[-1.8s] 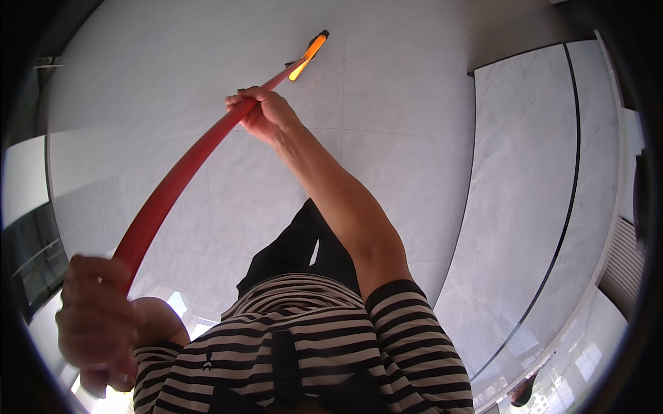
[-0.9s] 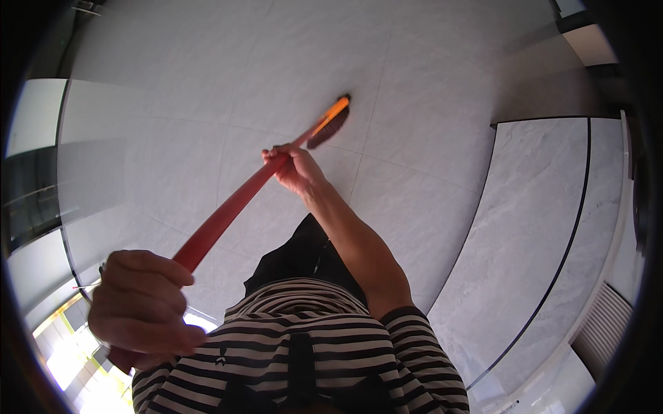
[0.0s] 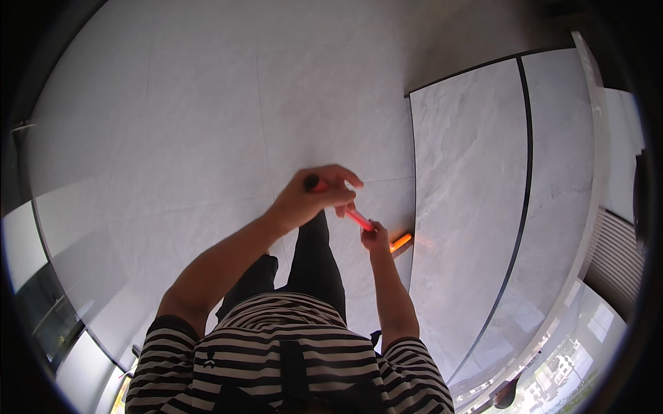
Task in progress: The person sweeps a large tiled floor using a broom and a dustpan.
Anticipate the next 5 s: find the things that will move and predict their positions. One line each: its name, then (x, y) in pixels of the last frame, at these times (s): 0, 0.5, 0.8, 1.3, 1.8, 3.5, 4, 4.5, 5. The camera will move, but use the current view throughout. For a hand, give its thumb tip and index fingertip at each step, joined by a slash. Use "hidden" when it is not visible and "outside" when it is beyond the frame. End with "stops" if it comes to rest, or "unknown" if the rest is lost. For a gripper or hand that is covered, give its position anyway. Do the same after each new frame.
red-handled broom with orange head: (360, 220) (294, 109) (204, 104) (280, 226) (111, 179) (231, 1) outside (62, 151) (188, 238)
left hand: (343, 195)/(351, 190) (150, 113)/(167, 93) unknown
right hand: (370, 221)/(369, 221) (305, 111)/(305, 113) (182, 127)/(182, 132) (319, 216)/(318, 216) (157, 151)/(156, 152) (276, 46)/(274, 46) (177, 11)/(176, 10) (102, 175)/(119, 200) (140, 232)/(142, 231)

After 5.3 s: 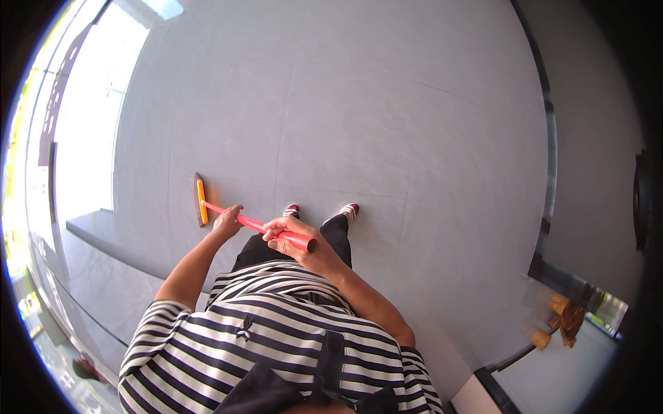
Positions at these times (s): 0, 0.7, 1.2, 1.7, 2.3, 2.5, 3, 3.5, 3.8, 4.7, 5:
red-handled broom with orange head: (250, 224) (475, 173) (312, 169) (466, 147) (336, 92) (303, 108) (426, 76) (429, 54) (305, 53) (418, 12) (350, 3)
left hand: (242, 224)/(244, 211) (492, 212)/(495, 208) (295, 174)/(295, 173) (455, 165)/(458, 164) (374, 124)/(371, 121) (289, 126)/(287, 121) (455, 110)/(454, 107) (462, 95)/(462, 89) (295, 77)/(293, 75) (456, 58)/(459, 56) (382, 37)/(383, 35)
right hand: (274, 244)/(270, 231) (555, 290)/(558, 273) (391, 189)/(388, 181) (551, 163)/(550, 158) (495, 120)/(492, 118) (373, 101)/(371, 99) (546, 85)/(544, 83) (582, 81)/(578, 84) (386, 46)/(384, 42) outside outside

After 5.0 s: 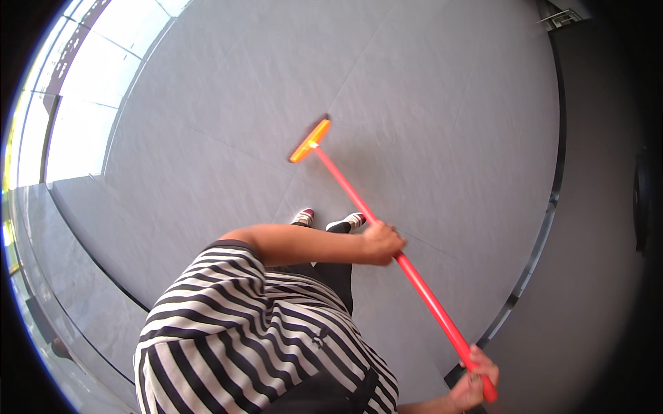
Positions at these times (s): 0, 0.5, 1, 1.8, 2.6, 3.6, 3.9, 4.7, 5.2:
red-handled broom with orange head: (369, 215) (327, 177) (490, 233) (324, 134) (458, 167) (470, 161) (449, 115) (476, 142) (483, 104)
left hand: (386, 253)/(391, 245) (305, 172)/(306, 167) (486, 270)/(488, 268) (304, 140)/(304, 136) (467, 215)/(469, 210) (460, 184)/(464, 184) (457, 172)/(461, 167) (445, 160)/(446, 161) (489, 155)/(491, 152)
right hand: (476, 374)/(476, 369) (387, 225)/(387, 222) (547, 321)/(545, 318) (382, 164)/(383, 160) (560, 309)/(559, 302) (529, 184)/(529, 180) (564, 194)/(560, 192) (560, 171)/(556, 170) (601, 181)/(598, 177)

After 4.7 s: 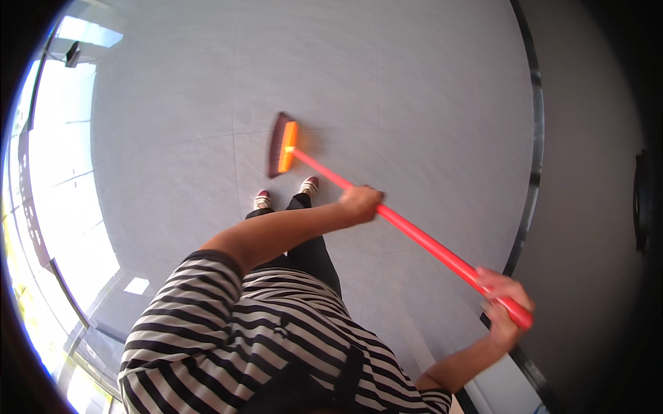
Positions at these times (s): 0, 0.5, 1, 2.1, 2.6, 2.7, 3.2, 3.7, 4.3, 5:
red-handled broom with orange head: (388, 213) (380, 166) (199, 158) (235, 125) (286, 86) (361, 81) (425, 45) (218, 43) outside outside
left hand: (371, 209)/(375, 205) (419, 201)/(422, 193) (199, 163)/(200, 160) (239, 134)/(239, 130) (281, 101)/(281, 97) (355, 95)/(354, 92) (461, 98)/(463, 91) (212, 68)/(212, 67) (412, 40)/(415, 38) (253, 26)/(251, 25)
right hand: (495, 306)/(493, 294) (536, 363)/(540, 351) (234, 177)/(233, 167) (347, 154)/(343, 146) (373, 91)/(374, 85) (480, 106)/(478, 99) (613, 142)/(608, 132) (286, 15)/(283, 9) outside outside

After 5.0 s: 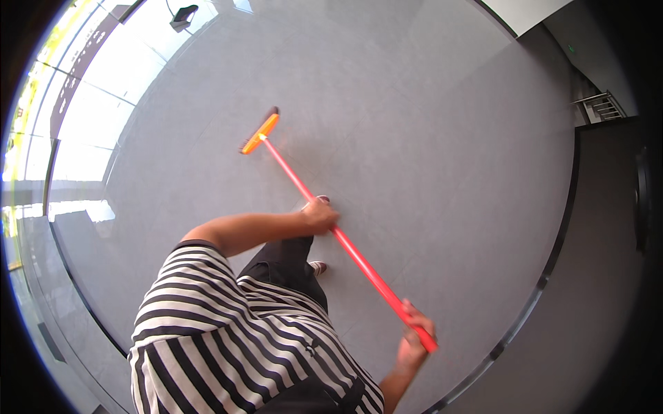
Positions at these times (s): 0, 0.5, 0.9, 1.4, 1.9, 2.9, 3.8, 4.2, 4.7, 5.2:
red-handled broom with orange head: (339, 235) (349, 204) (454, 231) (347, 157) (362, 158) (414, 143) (513, 160) (448, 93) (356, 31) (498, 76)
left hand: (325, 226)/(325, 223) (338, 210)/(341, 206) (459, 287)/(462, 284) (329, 165)/(330, 160) (344, 161)/(347, 156) (390, 148)/(390, 141) (500, 189)/(503, 189) (462, 135)/(462, 129) (335, 49)/(336, 47) (492, 110)/(495, 111)
right hand: (408, 330)/(411, 321) (412, 274)/(416, 268) (514, 321)/(519, 317) (437, 199)/(437, 195) (419, 195)/(421, 193) (492, 198)/(493, 194) (560, 151)/(562, 152) (561, 167)/(558, 165) (405, 28)/(406, 28) (543, 43)/(543, 45)

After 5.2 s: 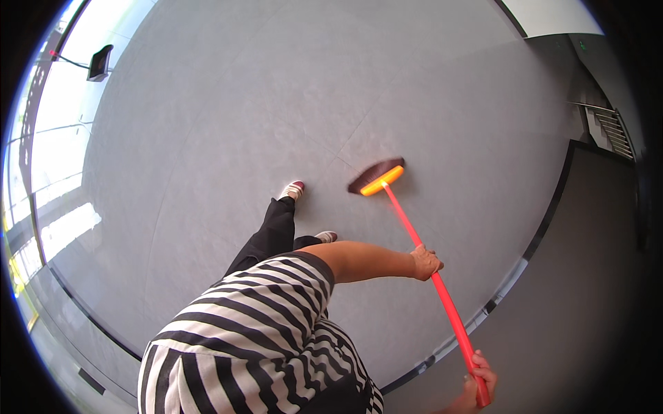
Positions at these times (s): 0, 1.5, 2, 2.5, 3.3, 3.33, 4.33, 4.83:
red-handled broom with orange head: (437, 282) (460, 284) (324, 234) (427, 314) (407, 196) (395, 179) (509, 198) (391, 75)
left hand: (426, 275)/(431, 272) (442, 311)/(446, 307) (298, 201)/(304, 199) (401, 297)/(404, 294) (371, 183)/(373, 176) (357, 167)/(359, 161) (491, 247)/(496, 245) (354, 76)/(355, 71)
right hand: (472, 378)/(476, 373) outside/(463, 413) (371, 333)/(379, 332) (456, 396)/(459, 394) (478, 290)/(479, 284) (469, 272)/(470, 267) (576, 347)/(579, 344) (468, 140)/(468, 137)

